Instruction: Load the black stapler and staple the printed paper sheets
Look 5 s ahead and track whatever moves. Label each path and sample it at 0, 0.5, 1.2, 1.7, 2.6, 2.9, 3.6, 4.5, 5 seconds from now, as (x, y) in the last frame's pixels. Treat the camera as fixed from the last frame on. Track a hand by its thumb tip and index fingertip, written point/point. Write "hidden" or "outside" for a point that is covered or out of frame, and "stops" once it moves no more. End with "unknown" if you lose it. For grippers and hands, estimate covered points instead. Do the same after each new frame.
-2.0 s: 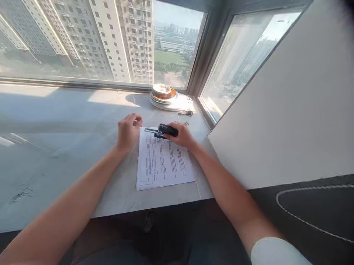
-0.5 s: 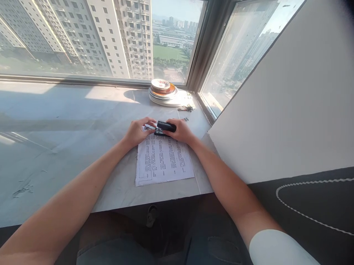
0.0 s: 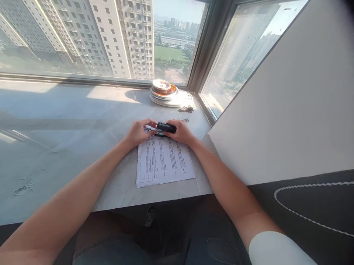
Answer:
black stapler: (165, 130) (165, 129) (164, 139) (163, 138) (153, 141) (133, 142) (162, 140) (162, 139) (158, 138)
printed paper sheets: (164, 156) (164, 156) (164, 156) (170, 156) (155, 155) (135, 159) (164, 155) (161, 155) (161, 155)
left hand: (158, 132)/(158, 125) (157, 131)/(158, 129) (161, 145)/(161, 121) (140, 112)/(142, 114) (84, 102)/(89, 118) (63, 104)/(76, 118) (153, 124)/(147, 132) (140, 111)/(148, 119) (141, 113)/(148, 121)
right hand: (163, 133)/(166, 130) (163, 133)/(166, 130) (163, 143)/(164, 139) (165, 143)/(170, 139) (150, 127)/(152, 119) (131, 128)/(131, 116) (161, 126)/(158, 117) (172, 142)/(161, 135) (160, 146)/(156, 142)

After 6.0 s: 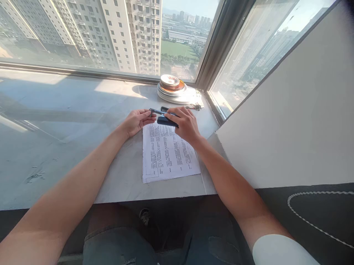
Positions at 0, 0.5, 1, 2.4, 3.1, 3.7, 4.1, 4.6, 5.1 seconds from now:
black stapler: (169, 117) (165, 129) (165, 130) (162, 129) (168, 123) (167, 124) (167, 125) (167, 124) (170, 127)
left hand: (152, 111)/(154, 114) (157, 124)/(155, 121) (155, 114)/(152, 114) (142, 107)/(142, 111) (158, 121)/(159, 119) (160, 126)/(160, 125) (160, 126)/(161, 125) (157, 119)/(159, 116) (151, 117)/(158, 119)
right hand: (176, 120)/(162, 116) (162, 133)/(165, 129) (167, 117)/(164, 118) (159, 132)/(159, 126) (166, 126)/(166, 120) (166, 127)/(165, 122) (166, 127)/(165, 122) (166, 127)/(165, 122) (167, 130)/(166, 124)

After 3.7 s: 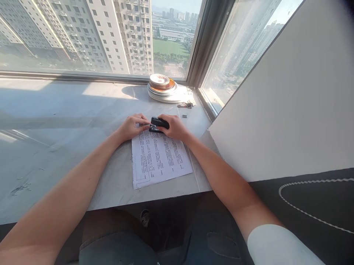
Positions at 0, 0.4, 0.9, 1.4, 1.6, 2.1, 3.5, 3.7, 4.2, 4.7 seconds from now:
black stapler: (159, 125) (159, 125) (159, 124) (161, 128) (170, 115) (167, 118) (157, 126) (157, 126) (160, 126) (163, 125)
strip of staples: hidden hidden hidden hidden (151, 126) (138, 120) hidden hidden hidden hidden
left hand: (151, 127)/(152, 126) (151, 127)/(153, 126) (148, 121)/(150, 117) (142, 119)/(150, 120) (147, 122)/(151, 120) (145, 119)/(145, 117) (151, 126)/(152, 124) stops
right hand: (158, 128)/(157, 123) (158, 128)/(157, 123) (158, 128)/(157, 123) (159, 131)/(158, 125) (167, 117)/(167, 112) (164, 120)/(164, 114) (156, 129)/(161, 129) (156, 129)/(161, 129) (159, 129)/(163, 128) (160, 128)/(167, 126)

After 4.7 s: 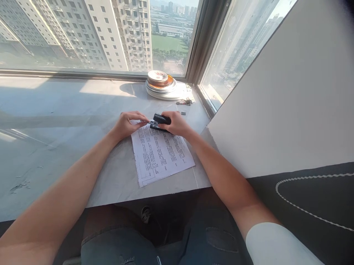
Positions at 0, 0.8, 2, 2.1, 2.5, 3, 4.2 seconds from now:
black stapler: (161, 122) (157, 129) (176, 122) (175, 122) (174, 122) (179, 121) (177, 144)
printed paper sheets: (161, 149) (161, 149) (149, 149) (149, 150) (146, 152) (147, 152) (168, 160)
left hand: (149, 123)/(150, 122) (152, 132)/(151, 118) (143, 121)/(144, 119) (143, 121)/(145, 119) (143, 122)/(145, 121) (143, 122)/(145, 121) (134, 111)/(139, 112)
right hand: (159, 125)/(165, 124) (153, 134)/(158, 131) (167, 118)/(172, 123) (167, 112)/(170, 123) (166, 113)/(171, 123) (162, 118)/(167, 124) (174, 121)/(172, 121)

